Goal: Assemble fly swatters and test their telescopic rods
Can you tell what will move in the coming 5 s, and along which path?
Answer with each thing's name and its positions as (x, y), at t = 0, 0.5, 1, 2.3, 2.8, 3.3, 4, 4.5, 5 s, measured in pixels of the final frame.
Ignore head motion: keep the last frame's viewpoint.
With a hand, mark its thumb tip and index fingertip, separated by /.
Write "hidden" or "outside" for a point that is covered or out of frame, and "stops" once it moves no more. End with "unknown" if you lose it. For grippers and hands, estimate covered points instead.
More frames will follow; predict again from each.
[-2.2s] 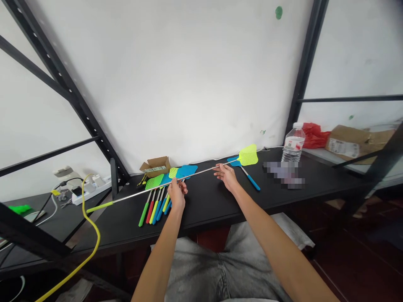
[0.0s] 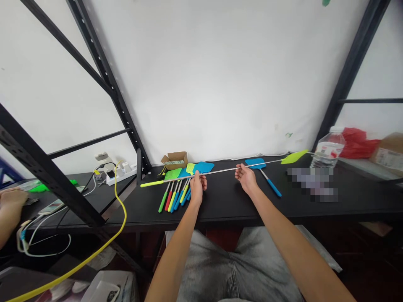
neon yellow telescopic fly swatter: (224, 170) (224, 170) (220, 171) (205, 175) (206, 176) (204, 179) stops
left hand: (199, 171)/(205, 179) (198, 172)/(202, 178) (200, 172)/(204, 178) (195, 172)/(197, 178) (194, 172)/(197, 178) (191, 173)/(195, 184) (201, 174)/(200, 184) (203, 173)/(203, 185) (203, 172)/(204, 184)
right hand: (240, 163)/(238, 167) (241, 163)/(238, 166) (235, 167)/(232, 170) (241, 163)/(237, 166) (264, 156)/(255, 157) (269, 158)/(260, 160) (257, 156)/(247, 162) (251, 157)/(241, 162) (252, 157)/(245, 160)

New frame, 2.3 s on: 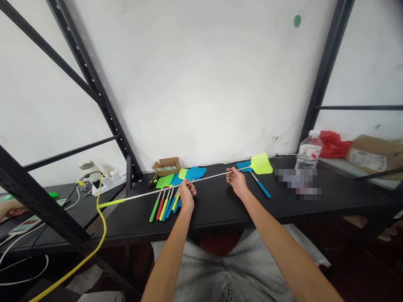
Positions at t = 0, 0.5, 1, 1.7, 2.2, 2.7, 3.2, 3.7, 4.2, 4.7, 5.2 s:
left hand: (187, 178)/(189, 184) (187, 178)/(189, 184) (183, 179)/(188, 190) (193, 179)/(192, 190) (195, 179)/(196, 190) (195, 178)/(197, 190) (185, 178)/(190, 189) stops
right hand: (232, 167)/(228, 170) (253, 160)/(245, 161) (258, 161)/(250, 163) (246, 160)/(238, 166) (241, 161)/(232, 166) (242, 161)/(235, 164) (257, 161)/(249, 162) (258, 161)/(251, 162) (255, 161)/(249, 161) (253, 160)/(247, 160) (248, 161)/(243, 161)

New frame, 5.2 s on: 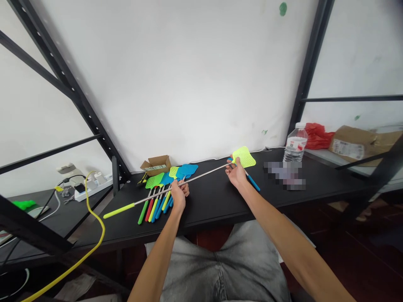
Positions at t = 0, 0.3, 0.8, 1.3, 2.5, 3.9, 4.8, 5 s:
neon yellow telescopic fly swatter: (190, 180) (190, 180) (196, 178) (194, 179) (206, 172) (204, 176) (210, 174) (209, 175)
left hand: (179, 179)/(181, 189) (180, 177)/(182, 189) (176, 179)/(179, 189) (178, 179)/(180, 189) (178, 176)/(183, 190) (187, 177)/(189, 189) stops
right hand: (238, 156)/(233, 157) (238, 157)/(233, 157) (245, 156)/(239, 156) (239, 157)/(234, 156) (238, 159)/(233, 163) (230, 159)/(228, 164) (242, 158)/(233, 162) (236, 158)/(228, 162)

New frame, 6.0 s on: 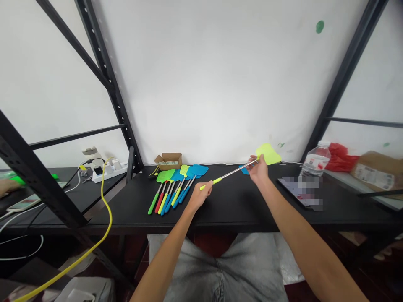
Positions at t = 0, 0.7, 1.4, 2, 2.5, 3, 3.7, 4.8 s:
neon yellow telescopic fly swatter: (241, 169) (221, 163) (214, 159) (214, 156) (212, 175) (215, 172) (223, 170) (224, 173)
left hand: (211, 181)/(207, 193) (220, 196)/(217, 201) (221, 195)/(215, 205) (221, 195)/(215, 205) (220, 194)/(215, 203) (217, 190)/(214, 196) (215, 186)/(210, 191) (215, 187)/(211, 194)
right hand: (262, 155)/(253, 157) (224, 130)/(217, 140) (213, 127)/(210, 141) (214, 130)/(211, 144) (211, 160)/(208, 172) (224, 165)/(211, 170) (231, 169)/(219, 167) (224, 171)/(223, 169)

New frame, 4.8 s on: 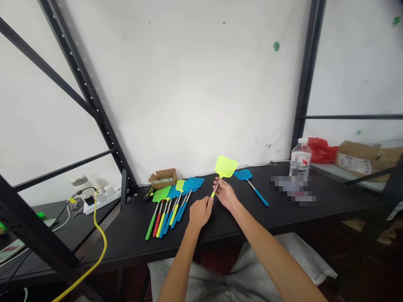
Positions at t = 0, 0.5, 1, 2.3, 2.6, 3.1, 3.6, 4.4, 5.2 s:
neon yellow telescopic fly swatter: (219, 183) (220, 183) (236, 183) (239, 186) stops
blue telescopic fly swatter: (188, 197) (188, 197) (188, 197) (188, 197) (188, 197) (191, 197) (195, 191) (208, 189) (209, 189)
left hand: (212, 198)/(210, 206) (212, 198)/(210, 206) (211, 198)/(211, 206) (205, 201)/(207, 202) (196, 197)/(196, 193) (193, 195)/(192, 196) (197, 192)/(196, 190) (208, 192)/(207, 185) (210, 191)/(207, 192)
right hand: (218, 180)/(218, 179) (221, 179)/(219, 177) (231, 179)/(233, 184) (210, 193)/(211, 187) (208, 193)/(211, 185) (209, 192)/(213, 185) (210, 191)/(213, 185) (210, 184)/(210, 184) (212, 181)/(213, 182)

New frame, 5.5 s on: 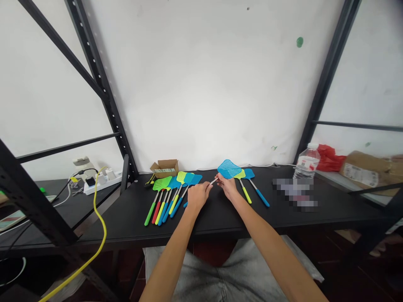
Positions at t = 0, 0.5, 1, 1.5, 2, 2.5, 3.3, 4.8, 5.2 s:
blue telescopic fly swatter: (213, 182) (211, 182) (210, 183) (214, 181) (213, 180) (215, 181) (214, 181) (221, 179) (221, 179)
right hand: (218, 173)/(218, 176) (215, 177)/(213, 178) (216, 175)/(214, 177) (228, 169)/(227, 172) (219, 174)/(216, 179) (222, 173)/(220, 176) (228, 172)/(224, 174) stops

